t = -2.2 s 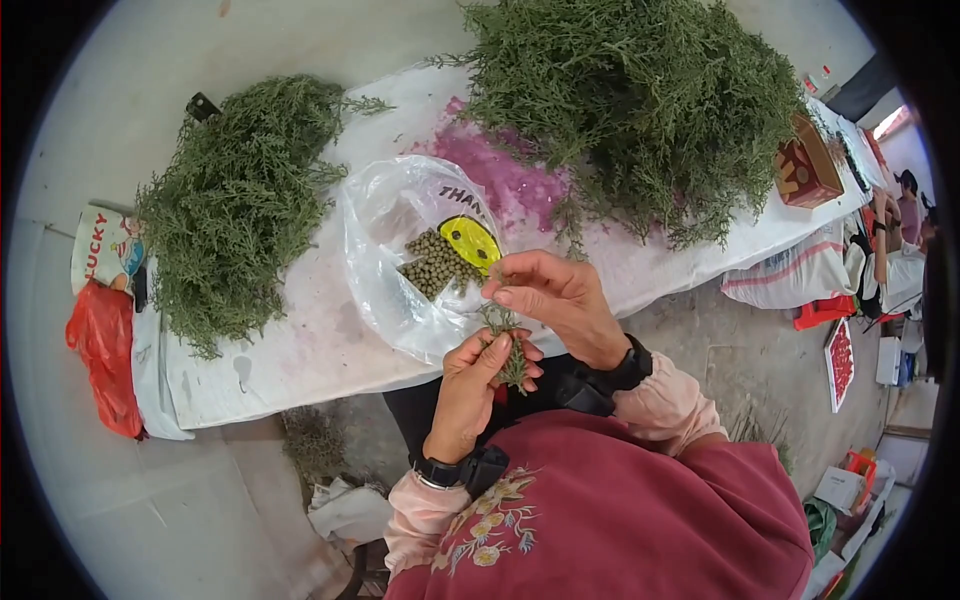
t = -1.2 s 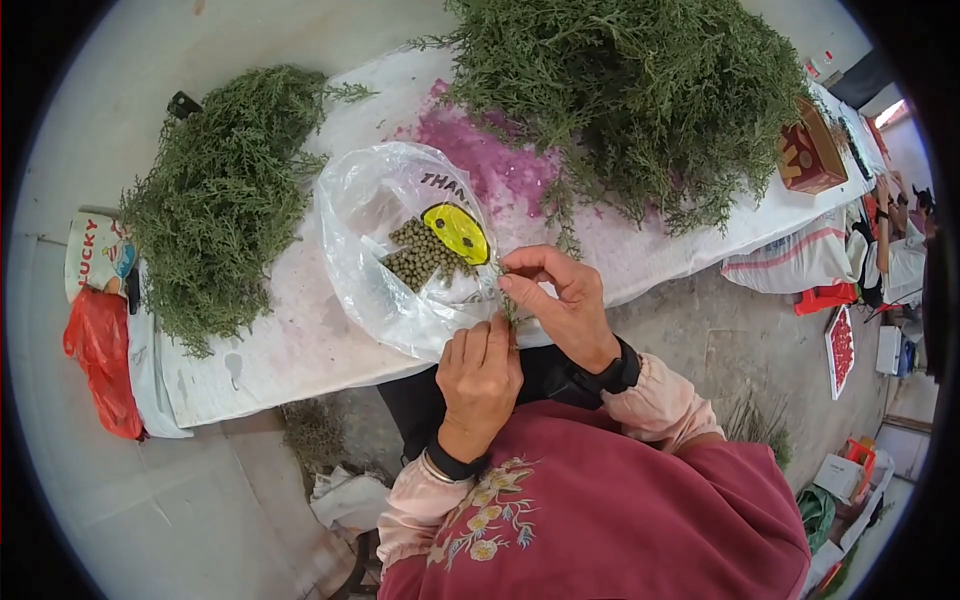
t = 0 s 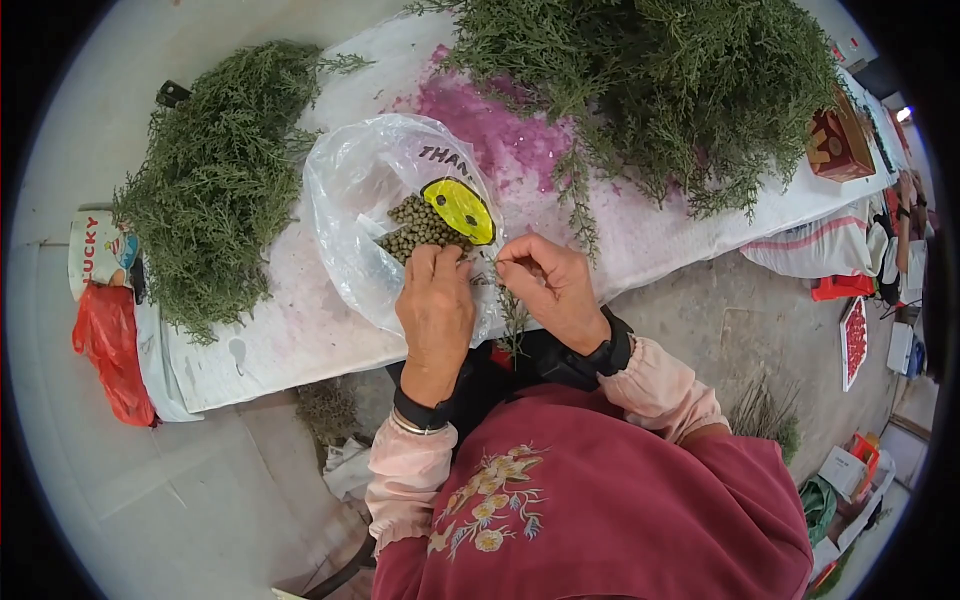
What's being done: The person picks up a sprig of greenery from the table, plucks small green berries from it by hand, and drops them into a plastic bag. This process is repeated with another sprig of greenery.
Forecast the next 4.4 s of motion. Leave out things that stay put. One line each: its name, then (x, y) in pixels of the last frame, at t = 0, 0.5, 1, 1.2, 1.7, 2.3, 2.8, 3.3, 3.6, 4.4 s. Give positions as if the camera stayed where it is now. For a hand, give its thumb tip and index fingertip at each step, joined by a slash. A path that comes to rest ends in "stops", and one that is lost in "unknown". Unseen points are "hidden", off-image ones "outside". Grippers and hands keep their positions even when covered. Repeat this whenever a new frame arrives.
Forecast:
green cypress sprig: (511, 316) (498, 310) (494, 310) (492, 311) stops
left hand: (458, 266)/(459, 253) (442, 272)/(439, 266) (449, 279)/(449, 265) stops
right hand: (506, 269)/(504, 263) (494, 272)/(494, 267) (484, 275)/(486, 271) (484, 276)/(484, 271) (477, 276)/(477, 271) stops

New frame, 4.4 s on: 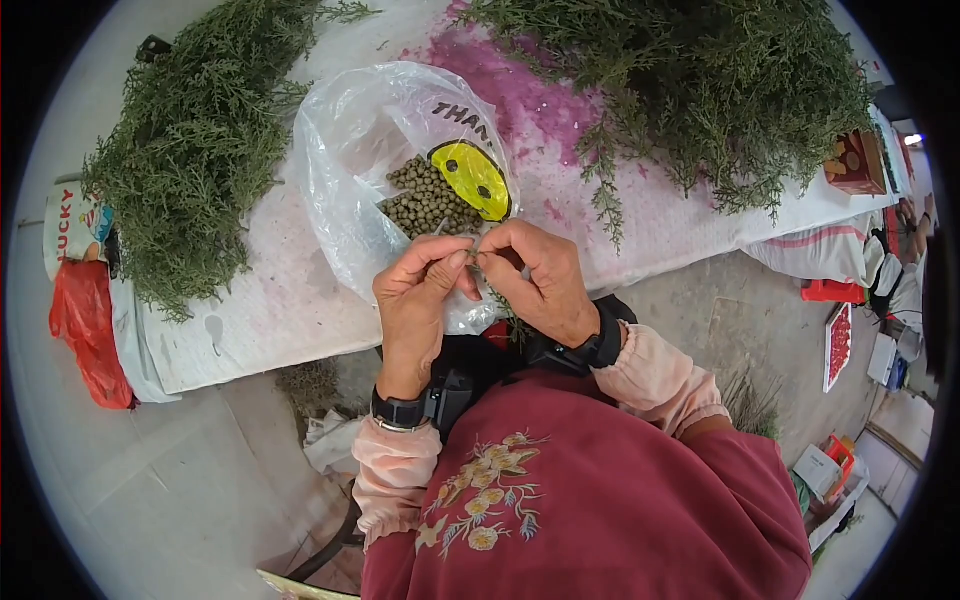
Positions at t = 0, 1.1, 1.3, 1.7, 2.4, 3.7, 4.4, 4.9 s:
green cypress sprig: (504, 303) (506, 307) (508, 307) (507, 304) (503, 307) (457, 317) hidden hidden
green cypress sprig: (605, 189) (605, 189) (605, 189) (605, 189) (605, 189) hidden (605, 172) (505, 327)
left hand: (458, 254)/(467, 241) (463, 256)/(471, 249) (464, 258)/(472, 250) (461, 254)/(470, 245) (459, 256)/(467, 248) (449, 294)/(438, 253) (107, 288)/(90, 295) (426, 335)/(422, 295)
right hand: (489, 257)/(490, 255) (489, 259)/(491, 260) (489, 260)/(491, 261) (486, 259)/(485, 256) (486, 261)/(486, 258) (575, 259)/(560, 237) (634, 215)/(613, 196) (522, 261)/(500, 240)

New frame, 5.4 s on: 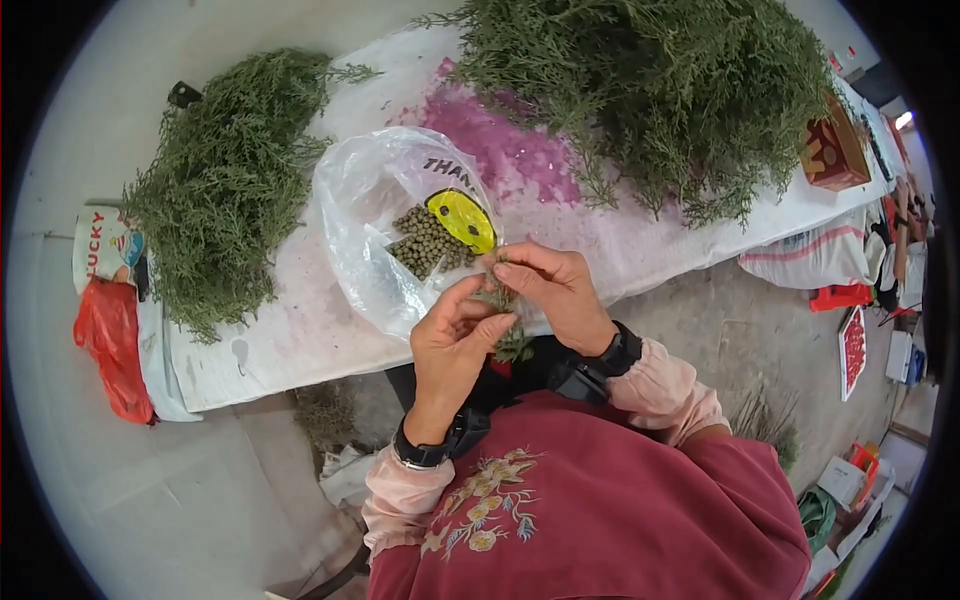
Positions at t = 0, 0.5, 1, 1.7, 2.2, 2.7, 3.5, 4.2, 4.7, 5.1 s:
green cypress sprig: (506, 315) (520, 312) (529, 329) (538, 311) (526, 312) (515, 310) stops
left hand: (507, 322)/(489, 280) (483, 301)/(483, 292) (473, 296)/(476, 287) (469, 279)/(465, 261) (452, 270)/(457, 265) (458, 277)/(467, 262) stops
right hand: (504, 272)/(492, 261) (511, 300)/(505, 285) (501, 296)/(488, 291) (512, 265)/(507, 265) (502, 269)/(498, 268) (494, 276)/(490, 274) stops

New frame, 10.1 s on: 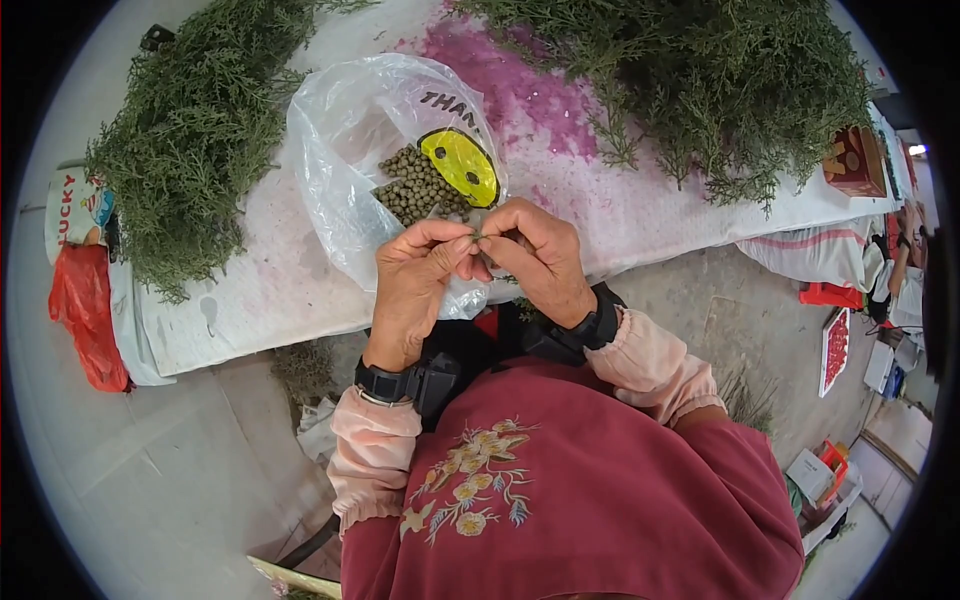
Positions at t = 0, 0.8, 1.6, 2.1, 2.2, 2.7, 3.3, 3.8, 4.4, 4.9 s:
green cypress sprig: (513, 289) (516, 291) (516, 291) (519, 292) (502, 293) (87, 91) hidden hidden hidden hidden
left hand: (462, 241)/(469, 234) (467, 243)/(471, 233) (461, 240)/(467, 230) (456, 236)/(467, 223) (451, 236)/(466, 222) (452, 247)/(471, 232) (467, 253)/(485, 244) (453, 255)/(472, 245) (450, 249)/(469, 239) (495, 238)/(520, 220)

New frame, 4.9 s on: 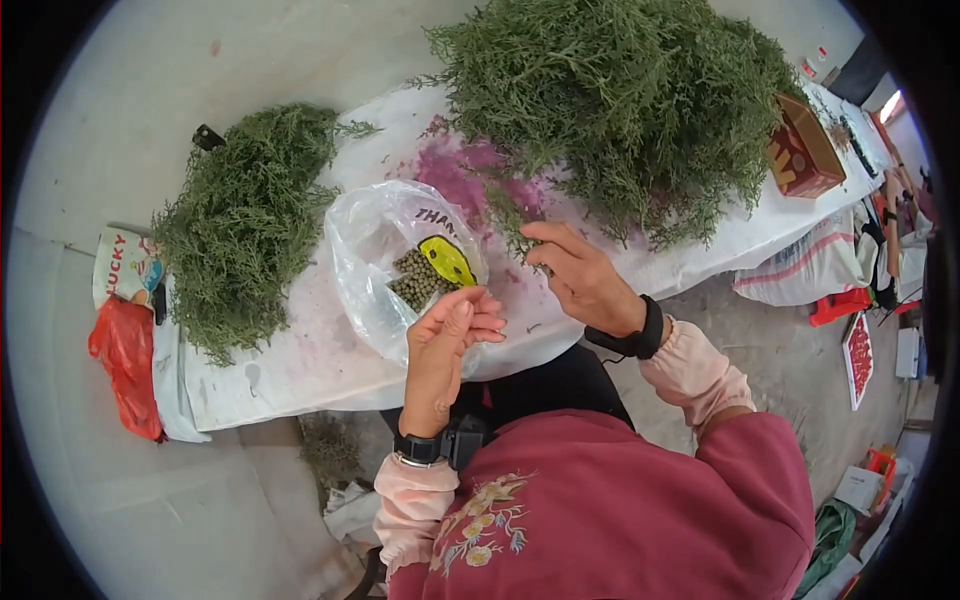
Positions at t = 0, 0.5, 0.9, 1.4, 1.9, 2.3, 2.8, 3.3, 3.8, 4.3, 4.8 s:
green cypress sprig: (511, 222) (503, 252) (513, 296) (513, 305) (484, 298) (471, 315) (465, 323) (452, 320) (466, 342) (469, 337) (469, 333)
left hand: (465, 302)/(485, 291) (503, 269)/(519, 273) (512, 284)/(515, 275) (513, 296)/(514, 274) (476, 293)/(472, 265) (465, 318)/(457, 288) (468, 325)/(462, 301) (428, 317)/(432, 309) (431, 325)/(427, 325) (424, 313)/(419, 306) (413, 312)/(409, 308)
right hand: (559, 270)/(539, 260) (538, 324)/(516, 309) (525, 271)/(518, 228) (523, 230)/(515, 212) (555, 192)/(552, 145) (512, 271)/(508, 238) (460, 282)/(451, 269) (443, 318)/(435, 296) (453, 338)/(442, 329) (450, 323)/(445, 317) (455, 311)/(454, 303)

